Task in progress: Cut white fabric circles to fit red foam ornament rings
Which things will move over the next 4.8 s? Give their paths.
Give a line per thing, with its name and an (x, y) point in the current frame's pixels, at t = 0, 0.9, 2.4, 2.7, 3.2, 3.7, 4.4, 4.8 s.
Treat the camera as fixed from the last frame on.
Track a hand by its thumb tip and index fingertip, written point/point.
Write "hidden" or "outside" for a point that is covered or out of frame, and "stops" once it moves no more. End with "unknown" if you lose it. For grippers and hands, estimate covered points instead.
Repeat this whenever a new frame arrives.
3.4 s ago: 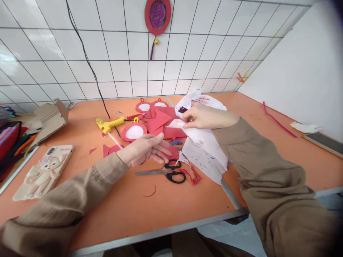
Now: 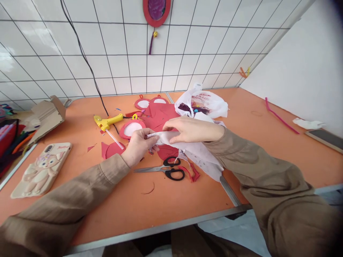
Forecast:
large white fabric sheet: (197, 148) (195, 135) (197, 130) (197, 132) (197, 132) (197, 134) (197, 134) (195, 136)
black-handled scissors: (163, 168) (161, 170) (182, 149) (181, 151) (176, 152) (174, 153) (172, 150) (176, 170)
left hand: (162, 136)/(158, 139) (162, 140)/(159, 140) (156, 137)/(160, 141) (160, 142)/(159, 145) (162, 146)/(161, 149) (161, 142)/(158, 147) (153, 137)/(157, 140) (159, 134)/(156, 133)
right hand: (169, 140)/(166, 136) (174, 169)/(167, 169) (190, 136)/(179, 158) (186, 138)/(178, 160) (178, 143)/(173, 159) (174, 146)/(171, 158) (178, 145)/(167, 157) (178, 186)/(174, 177)

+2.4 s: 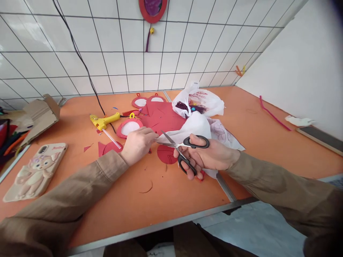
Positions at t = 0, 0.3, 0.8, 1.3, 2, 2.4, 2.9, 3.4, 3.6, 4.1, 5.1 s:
black-handled scissors: (180, 148) (178, 149) (173, 150) (171, 151) (170, 149) (173, 168) (171, 157) (165, 148) stops
left hand: (153, 136)/(157, 140) (158, 140)/(157, 144) (159, 145)/(158, 148) (158, 141)/(155, 146) (150, 136)/(154, 139) (156, 132)/(154, 132) (155, 130)/(152, 135) (157, 131)/(153, 135) (157, 131)/(154, 135) (157, 136)/(156, 136) (158, 137)/(155, 138)
right hand: (187, 134)/(176, 157) (183, 136)/(175, 158) (175, 142)/(170, 157) (172, 145)/(168, 156) (176, 143)/(165, 156) (176, 185)/(172, 175) (175, 152)/(168, 164) (163, 145)/(161, 155) (160, 146)/(160, 155) (161, 148)/(166, 156) (163, 146)/(165, 155)

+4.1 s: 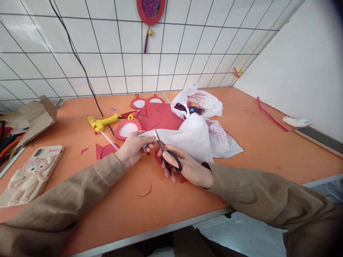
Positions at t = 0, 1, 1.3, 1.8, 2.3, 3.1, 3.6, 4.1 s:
small white fabric piece: hidden hidden hidden hidden hidden (149, 141) (141, 131) (146, 123)
black-handled scissors: (163, 149) (164, 150) (164, 149) (166, 147) (166, 149) (166, 145) (187, 127) (157, 169)
left hand: (155, 138)/(154, 138) (157, 139)/(154, 140) (158, 140)/(155, 142) (153, 134)/(155, 140) (154, 136)/(154, 140) (153, 133)/(151, 140) (144, 123)/(144, 130) (147, 117)/(148, 123)
right hand: (160, 150)/(164, 158) (162, 148)/(164, 158) (159, 151)/(163, 157) (160, 152)/(169, 156) (160, 153)/(166, 159) (160, 149)/(166, 153) (178, 130)/(182, 125) (166, 171)/(159, 170)

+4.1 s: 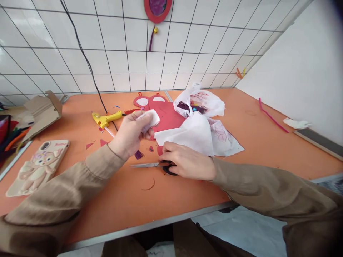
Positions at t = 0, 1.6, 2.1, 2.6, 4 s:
large white fabric sheet: (194, 134) (197, 128) stops
small white fabric piece: (152, 119) (147, 127) (135, 130) (145, 136) (144, 137)
left hand: (152, 114)/(154, 119) (147, 123)/(141, 131) (139, 121)/(133, 125) (154, 141)/(151, 140) (152, 139)/(152, 142)
right hand: (168, 167)/(162, 166) (165, 137)/(167, 140) (151, 150)/(152, 151) (151, 138)/(155, 140) (154, 136)/(157, 139)

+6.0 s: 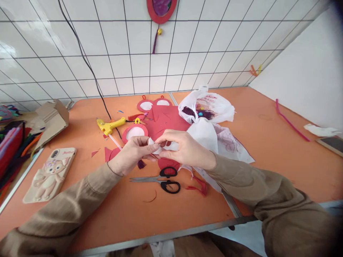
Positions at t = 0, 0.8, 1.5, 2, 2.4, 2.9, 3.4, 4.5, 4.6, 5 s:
small white fabric piece: (157, 148) (156, 148) (151, 142) (155, 145) (155, 143) (157, 145) (158, 148) stops
left hand: (163, 146)/(156, 152) (157, 135)/(155, 148) (144, 128)/(145, 133) (147, 128)/(145, 136) (158, 141)/(151, 124) (157, 147)/(155, 129) (152, 138)/(158, 133) (157, 145)/(156, 132) (158, 146)/(154, 130) (162, 148)/(156, 152)
right hand: (157, 152)/(155, 147) (158, 146)/(161, 149) (163, 146)/(160, 155) (160, 146)/(160, 136) (161, 145)/(156, 136) (163, 141)/(157, 139) (164, 141)/(156, 142) (159, 137)/(160, 145) (158, 142)/(162, 146) (158, 143)/(162, 147)

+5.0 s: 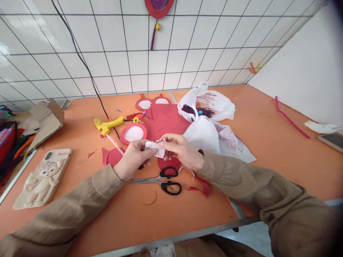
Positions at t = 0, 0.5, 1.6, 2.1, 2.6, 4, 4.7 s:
small white fabric piece: (155, 148) (158, 147) (161, 152) (156, 147) (158, 147) (147, 135) (156, 145)
black-handled scissors: (160, 180) (160, 180) (160, 180) (160, 180) (160, 180) (169, 160) (169, 133)
left hand: (161, 148)/(155, 152) (159, 146)/(156, 150) (163, 149)/(156, 158) (153, 147)/(157, 148) (163, 151)/(160, 148) (151, 141)/(144, 139) (161, 150)/(155, 150)
right hand: (158, 143)/(161, 146) (157, 149)/(162, 148) (166, 152)/(161, 157) (161, 146)/(163, 146) (160, 146)/(163, 145) (176, 169)/(155, 156) (159, 146)/(164, 136)

